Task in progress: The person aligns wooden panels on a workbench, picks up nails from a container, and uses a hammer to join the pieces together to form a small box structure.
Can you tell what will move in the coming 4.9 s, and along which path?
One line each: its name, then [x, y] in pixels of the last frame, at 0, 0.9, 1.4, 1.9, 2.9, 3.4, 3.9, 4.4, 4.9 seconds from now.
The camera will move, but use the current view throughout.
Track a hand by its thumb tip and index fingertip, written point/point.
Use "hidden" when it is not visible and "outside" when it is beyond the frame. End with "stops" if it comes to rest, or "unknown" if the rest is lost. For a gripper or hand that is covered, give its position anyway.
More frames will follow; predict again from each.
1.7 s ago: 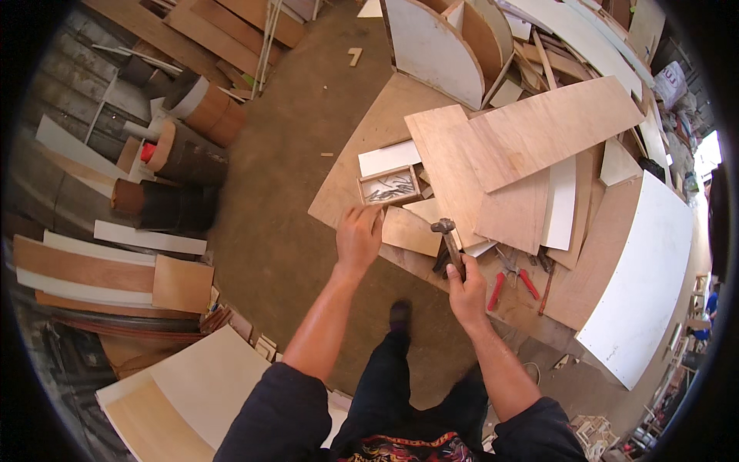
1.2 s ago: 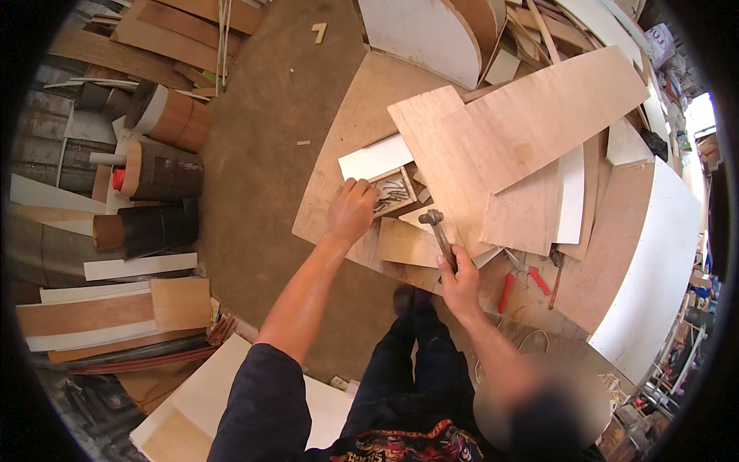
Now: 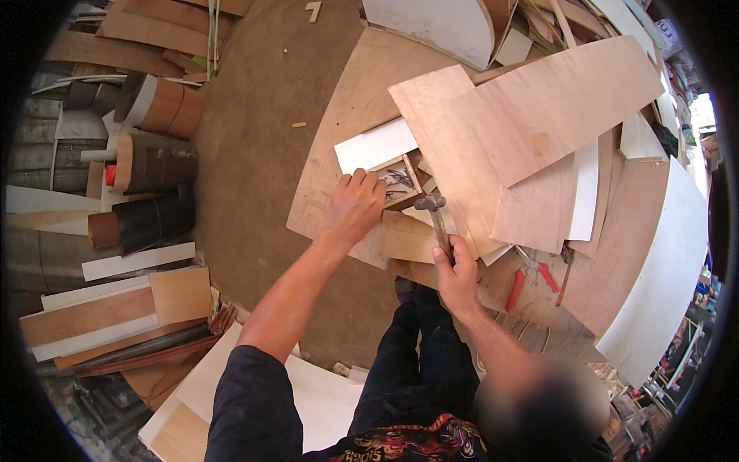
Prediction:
hammer with wooden handle: [440, 226] [481, 283] [575, 390] [608, 397] [652, 299] [651, 299] [648, 300] [645, 304] [647, 307]
small metal nail: hidden [427, 253] [548, 384] [596, 396] [652, 299] [647, 292] stops
left hand: [374, 195]/[378, 192] [439, 262]/[438, 239] [552, 381]/[561, 381] [593, 397]/[599, 394] [650, 300]/[652, 300] [645, 295]/[646, 296] stops
right hand: [436, 249]/[442, 242] [469, 303]/[476, 294] [568, 399]/[568, 393] [603, 403]/[603, 400] [649, 311]/[648, 306] [651, 309]/[648, 303] [648, 309]/[644, 304] [645, 314]/[640, 308] [646, 316]/[645, 306]

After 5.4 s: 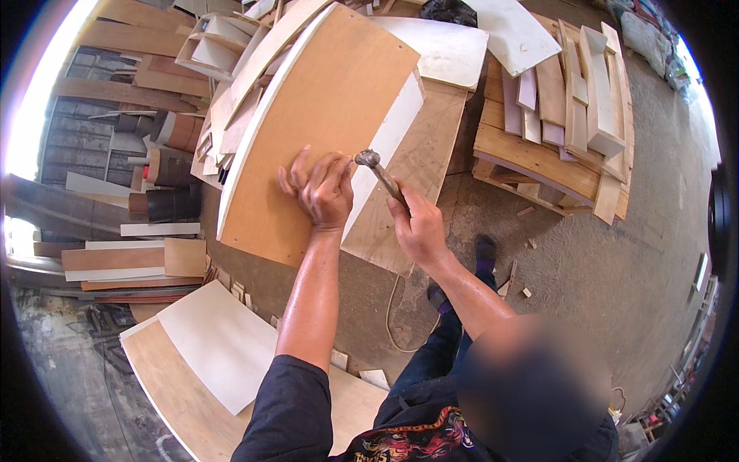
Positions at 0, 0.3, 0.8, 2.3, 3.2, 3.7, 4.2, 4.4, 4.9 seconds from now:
hammer with wooden handle: [387, 181] [387, 179] [385, 183] [398, 130] [356, 102] [364, 111] [357, 112] [363, 94] [358, 99]
small metal nail: [351, 161] [352, 160] [351, 163] [356, 161] [336, 150] stops
left hand: [346, 163]/[347, 163] [347, 162]/[346, 163] [349, 162]/[347, 162] [352, 166]/[348, 168] [335, 143]/[321, 148] [333, 137]/[316, 142] [335, 136]/[318, 142] stops
right hand: [390, 200]/[394, 181] [388, 200]/[393, 174] [388, 201]/[393, 173] [408, 141]/[401, 125] [368, 111]/[364, 105] [381, 119]/[371, 105] [377, 118]/[366, 101] stops

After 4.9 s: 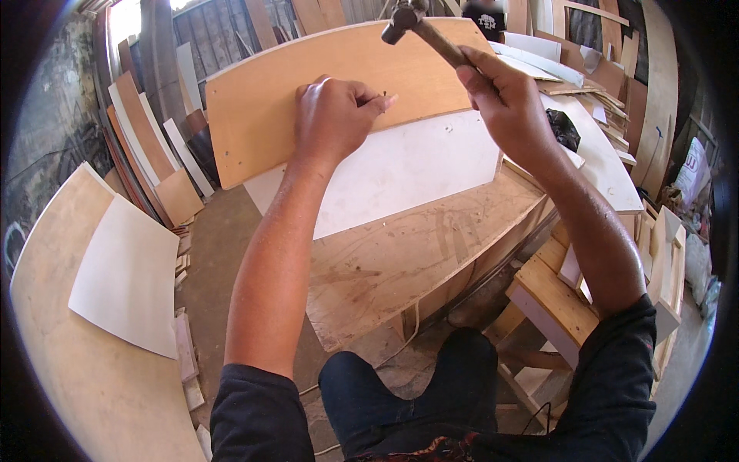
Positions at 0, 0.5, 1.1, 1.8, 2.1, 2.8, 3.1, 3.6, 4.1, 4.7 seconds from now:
hammer with wooden handle: [446, 50] [437, 74] [445, 92] [432, 74] [428, 70] [431, 56] [424, 75] [433, 91] [443, 72] [437, 84]
left hand: [390, 101]/[374, 107] [388, 103]/[369, 105] [346, 77]/[295, 37] stops
right hand: [457, 78]/[454, 65] [449, 91]/[448, 79] [460, 110]/[460, 95] [452, 79]/[452, 77] [444, 70]/[441, 83] [448, 72]/[441, 62] [443, 85]/[438, 75] [451, 105]/[444, 82] [463, 87]/[458, 65] [455, 102]/[448, 81]

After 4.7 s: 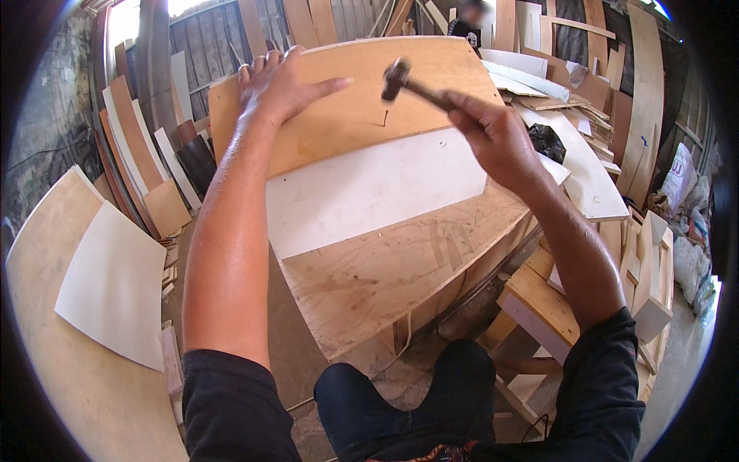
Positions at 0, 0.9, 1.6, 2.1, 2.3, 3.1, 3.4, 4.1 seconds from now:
hammer with wooden handle: [436, 99] [434, 110] [444, 108] [417, 110] [421, 94] [426, 99] [419, 83] [453, 93]
right hand: [453, 117]/[447, 96] [459, 118]/[452, 96] [452, 127]/[447, 104] [434, 103]/[433, 119] [437, 92]/[444, 108] [440, 94]/[444, 111] [432, 94]/[438, 110] [465, 114]/[457, 95]

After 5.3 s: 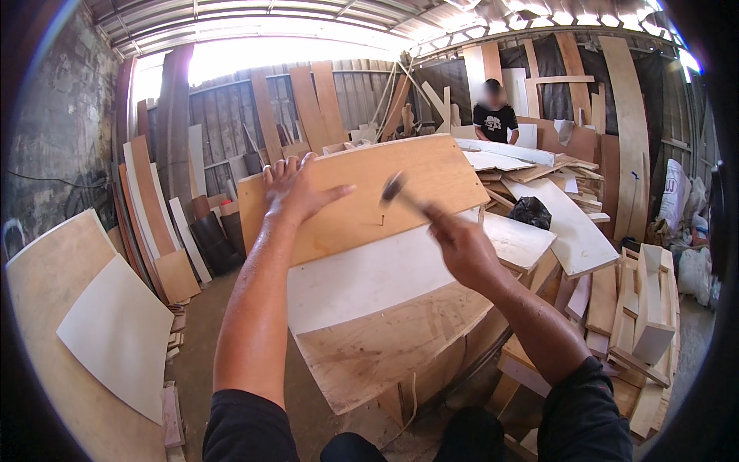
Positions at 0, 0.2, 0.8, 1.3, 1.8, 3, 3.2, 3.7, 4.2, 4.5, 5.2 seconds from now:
hammer with wooden handle: [420, 209] [433, 195] [425, 197] [432, 195] [416, 225] [428, 197] [435, 187] [433, 185] [437, 176] [432, 184] [436, 178]
right hand: [434, 227]/[428, 205] [435, 223]/[431, 198] [436, 222]/[431, 198] [437, 222]/[435, 191] [441, 237]/[434, 207] [439, 221]/[433, 190] [440, 216]/[431, 186] [436, 215]/[428, 189] [440, 213]/[429, 185] [434, 224]/[422, 200] [436, 218]/[424, 194]

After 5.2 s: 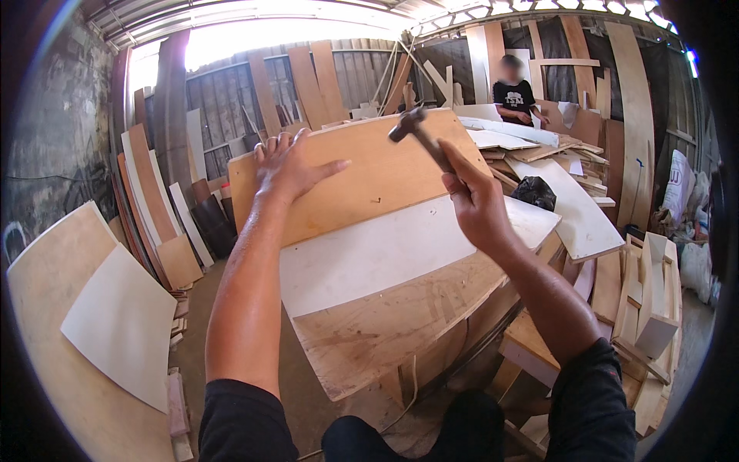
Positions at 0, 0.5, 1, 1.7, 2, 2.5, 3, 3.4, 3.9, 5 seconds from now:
hammer with wooden handle: [436, 152] [430, 156] [426, 165] [422, 187] [405, 255] [409, 294] [419, 296] stops
left hand: [344, 169]/[302, 130] [344, 169]/[301, 130] [343, 168]/[300, 129] [344, 167]/[302, 128] [344, 168]/[302, 129] [286, 206]/[247, 168] [253, 246]/[246, 239] [251, 243]/[257, 241] [295, 254]/[284, 237] [300, 270]/[284, 257]
right hand: [436, 194]/[423, 169] [435, 195]/[424, 169] [432, 203]/[419, 175] [428, 214]/[419, 183] [422, 266]/[407, 242] [422, 299]/[405, 287] [462, 212]/[492, 187] [467, 206]/[476, 213] [456, 221]/[472, 224] [469, 212]/[471, 218]

